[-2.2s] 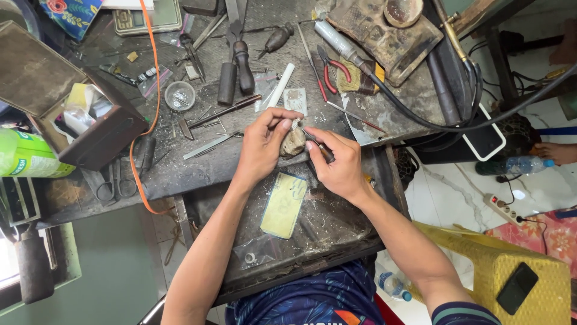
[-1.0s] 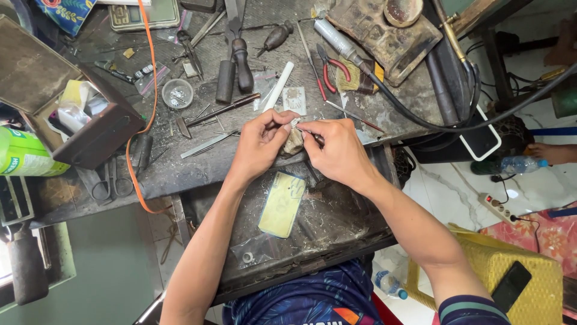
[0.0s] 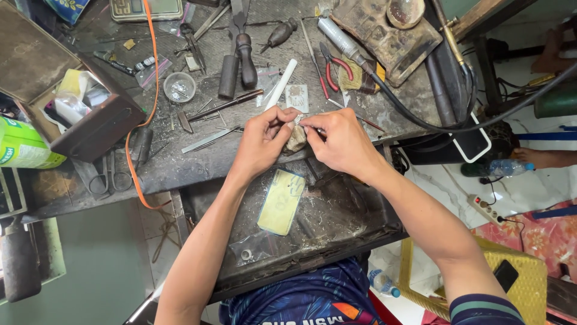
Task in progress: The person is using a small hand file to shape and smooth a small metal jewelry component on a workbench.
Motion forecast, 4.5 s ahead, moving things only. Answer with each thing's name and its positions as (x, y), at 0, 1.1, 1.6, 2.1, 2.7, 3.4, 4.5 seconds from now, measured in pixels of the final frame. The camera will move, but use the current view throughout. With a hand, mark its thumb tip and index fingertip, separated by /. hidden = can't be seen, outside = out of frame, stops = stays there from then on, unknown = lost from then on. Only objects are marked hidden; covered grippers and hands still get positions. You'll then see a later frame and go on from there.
right hand: (310, 128)/(299, 126) (310, 128)/(299, 127) (308, 127)/(310, 138) (307, 129)/(317, 142) stops

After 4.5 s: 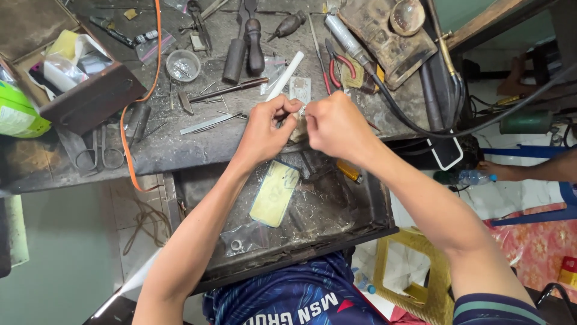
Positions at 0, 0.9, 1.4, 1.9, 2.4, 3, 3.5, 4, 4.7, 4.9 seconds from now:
right hand: (310, 120)/(319, 130) (310, 119)/(320, 128) (309, 118)/(318, 127) (310, 123)/(316, 128) (312, 117)/(316, 126) (315, 118)/(305, 117) (313, 116)/(307, 121) (310, 119)/(315, 130) (311, 115)/(307, 123) (312, 116)/(311, 127)

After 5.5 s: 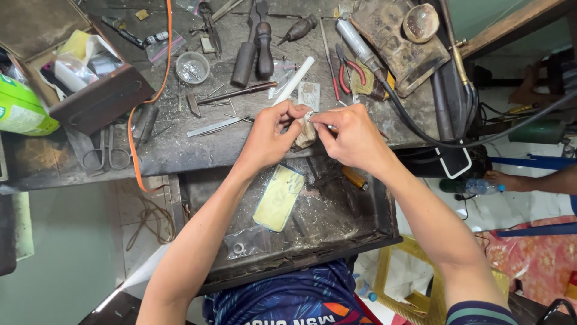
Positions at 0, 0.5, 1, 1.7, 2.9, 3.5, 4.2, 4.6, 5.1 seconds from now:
right hand: (319, 125)/(309, 125) (320, 125)/(311, 126) (320, 125)/(318, 135) (319, 124)/(309, 126) (321, 126)/(326, 139) stops

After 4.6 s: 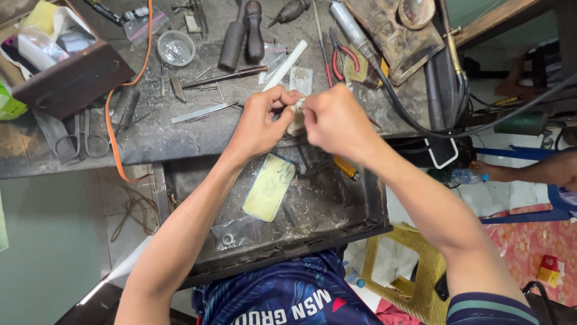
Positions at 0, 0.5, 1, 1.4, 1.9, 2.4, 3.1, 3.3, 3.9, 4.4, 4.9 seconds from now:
small dark-handled hand file: hidden hidden hidden (317, 109) hidden hidden (323, 115) (325, 115) (325, 119) (321, 116) (320, 115)
right hand: (308, 113)/(317, 123) (307, 116)/(315, 127) (310, 117)/(315, 124) (309, 109)/(314, 118) (309, 121)/(313, 125) (311, 122)/(315, 129) (318, 111)/(311, 112) (320, 112)/(310, 101) (317, 116)/(307, 111) (313, 112)/(303, 112) (313, 112)/(303, 112)

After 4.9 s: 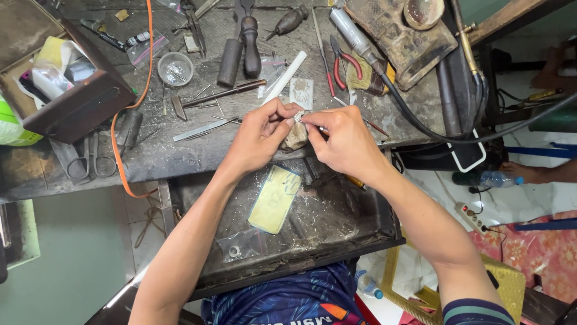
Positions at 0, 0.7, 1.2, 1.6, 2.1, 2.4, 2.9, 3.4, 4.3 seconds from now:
right hand: (311, 125)/(301, 126) (310, 122)/(311, 129) (309, 127)/(316, 135) (312, 132)/(318, 140) (309, 130)/(316, 139) (312, 134)/(319, 142) (310, 133)/(315, 140) (313, 120)/(319, 126) (310, 125)/(301, 126)

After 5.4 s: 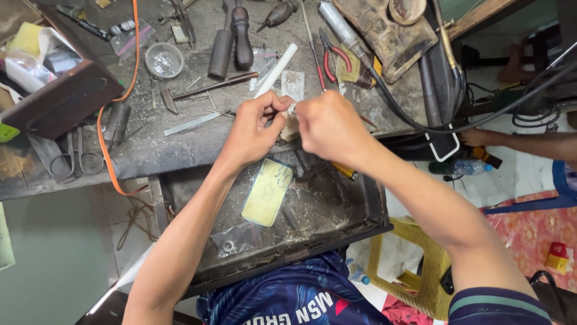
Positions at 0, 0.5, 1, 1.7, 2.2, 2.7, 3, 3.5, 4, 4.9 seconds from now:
right hand: (305, 123)/(309, 132) (305, 124)/(309, 131) (301, 123)/(309, 131) (301, 120)/(306, 127) (302, 126)/(307, 128) (305, 120)/(309, 127) (303, 117)/(311, 126) (306, 118)/(311, 129) (310, 122)/(300, 116) (306, 118)/(295, 116)

